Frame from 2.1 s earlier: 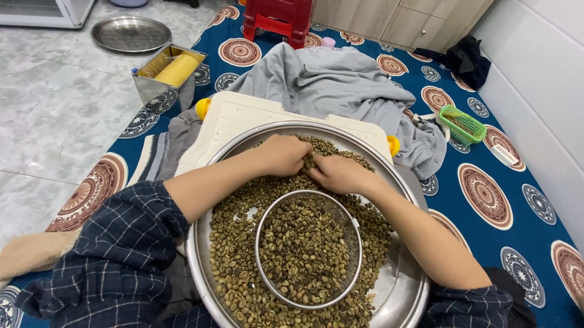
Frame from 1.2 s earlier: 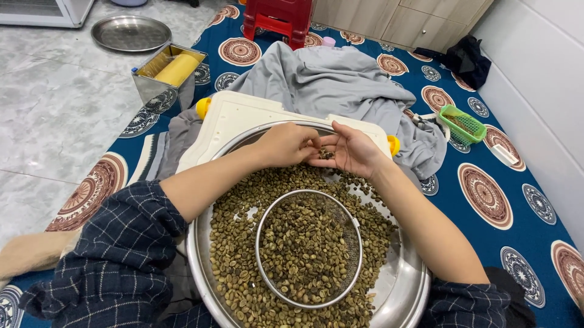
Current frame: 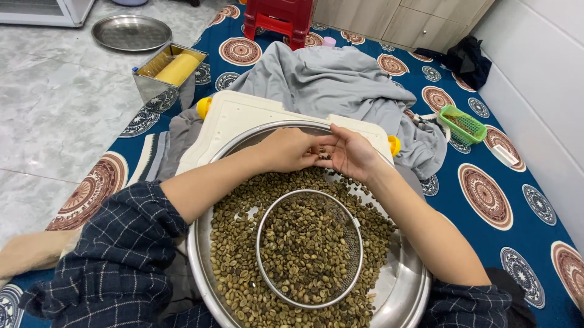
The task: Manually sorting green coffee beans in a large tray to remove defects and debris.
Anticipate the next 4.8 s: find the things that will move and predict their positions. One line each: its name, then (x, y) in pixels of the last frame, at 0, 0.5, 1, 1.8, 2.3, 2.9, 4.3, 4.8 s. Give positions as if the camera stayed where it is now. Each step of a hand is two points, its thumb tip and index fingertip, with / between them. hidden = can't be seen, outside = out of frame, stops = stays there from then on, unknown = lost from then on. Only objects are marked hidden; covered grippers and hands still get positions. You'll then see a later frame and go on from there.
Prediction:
left hand: (313, 158)/(312, 155) (316, 161)/(319, 154) (322, 161)/(324, 156) (293, 112)/(292, 121) (331, 190)/(338, 211) (301, 136)/(300, 139) (317, 150)/(316, 149) (316, 140)/(315, 137)
right hand: (334, 118)/(311, 136) (334, 123)/(312, 141) (333, 123)/(310, 140) (348, 138)/(320, 177) (328, 151)/(325, 149) (304, 168)/(300, 158) (344, 124)/(311, 139) (343, 119)/(311, 136)

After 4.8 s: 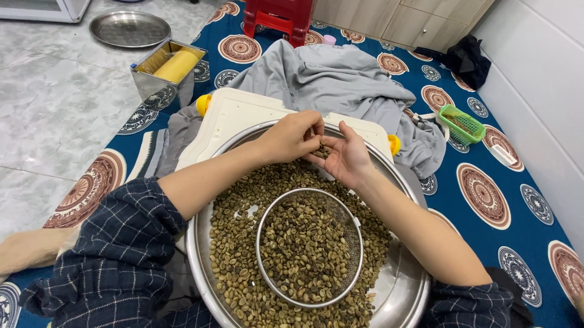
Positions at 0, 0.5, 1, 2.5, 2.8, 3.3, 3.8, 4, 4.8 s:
left hand: (318, 139)/(317, 136) (318, 155)/(319, 150) (319, 160)/(316, 147) (328, 150)/(320, 141) (322, 144)/(320, 136) (325, 153)/(325, 151) (311, 120)/(320, 124) (322, 145)/(328, 143) (323, 132)/(328, 138)
right hand: (345, 119)/(313, 135) (345, 123)/(311, 139) (344, 122)/(312, 139) (353, 118)/(313, 136) (353, 118)/(316, 135) (354, 120)/(316, 138) (352, 115)/(310, 133) (353, 119)/(315, 136) (357, 118)/(314, 135)

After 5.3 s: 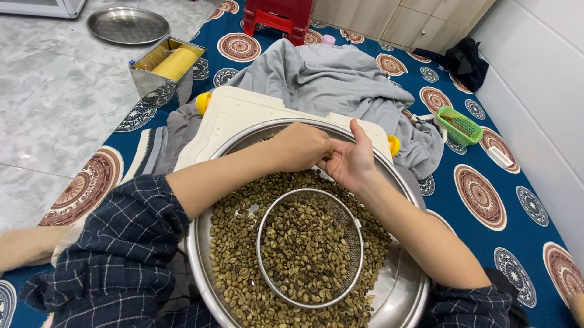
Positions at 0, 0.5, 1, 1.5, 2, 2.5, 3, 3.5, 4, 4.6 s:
small handful of green coffee beans: (326, 158) (324, 153) (322, 147) (321, 141) (323, 141) (324, 142) (324, 144) (325, 152) (327, 146) (332, 145)
left hand: (326, 151)/(325, 151) (317, 160)/(316, 154) (321, 158)/(320, 151) (317, 122)/(316, 128) (311, 134)/(312, 135) (323, 131)/(322, 132) (315, 136)/(318, 135) (317, 145)/(315, 139) (316, 111)/(319, 121) (316, 144)/(319, 143)
right hand: (357, 123)/(316, 140) (351, 124)/(310, 142) (352, 127)/(313, 144) (365, 114)/(317, 128) (366, 115)/(320, 128) (366, 115)/(320, 127) (363, 115)/(319, 128) (357, 120)/(315, 136) (363, 113)/(317, 128) (370, 114)/(324, 127)

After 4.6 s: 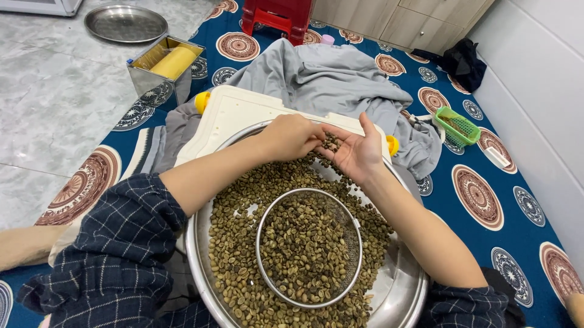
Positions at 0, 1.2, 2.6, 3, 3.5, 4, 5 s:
small handful of green coffee beans: (330, 143) (325, 149) (326, 153) (326, 154) (327, 155) (327, 153) (326, 150)
left hand: (314, 143)/(318, 142) (314, 149)/(308, 140) (323, 149)/(323, 146) (326, 149)/(326, 142) (326, 147)/(323, 145) (332, 144)/(324, 147) (316, 150)/(311, 148)
right hand: (368, 112)/(322, 125) (359, 115)/(317, 132) (353, 120)/(315, 137) (353, 122)/(315, 138) (356, 121)/(318, 136) (357, 121)/(317, 136) (360, 116)/(318, 132)

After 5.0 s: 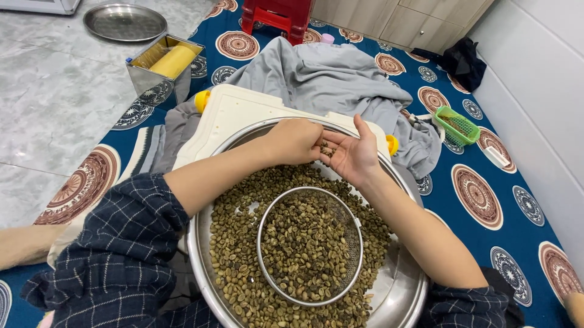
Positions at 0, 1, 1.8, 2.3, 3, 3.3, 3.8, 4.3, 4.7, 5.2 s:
left hand: (316, 148)/(311, 146) (321, 166)/(323, 175) (327, 148)/(333, 146) (328, 150)/(331, 146) (324, 130)/(327, 128) (324, 138)/(321, 138) (325, 133)/(323, 132) (320, 137)/(323, 135) (325, 145)/(322, 137) (326, 139)/(319, 131)
right hand: (360, 115)/(317, 130) (371, 110)/(324, 124) (365, 113)/(321, 129) (357, 119)/(322, 136) (360, 113)/(318, 130) (358, 115)/(316, 132) (359, 114)/(316, 130) (362, 113)/(321, 128) (357, 118)/(319, 134) (354, 117)/(318, 133)

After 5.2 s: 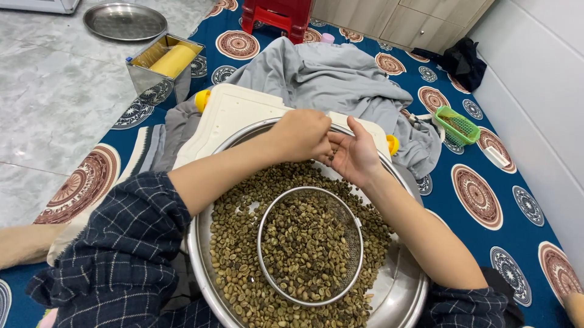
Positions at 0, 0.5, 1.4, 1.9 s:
left hand: (326, 139)/(319, 130) (291, 136)/(288, 135) (300, 137)/(311, 138) (313, 138)/(315, 137)
right hand: (354, 117)/(318, 133) (340, 178)/(303, 189) (325, 135)/(312, 140) (346, 118)/(314, 130)

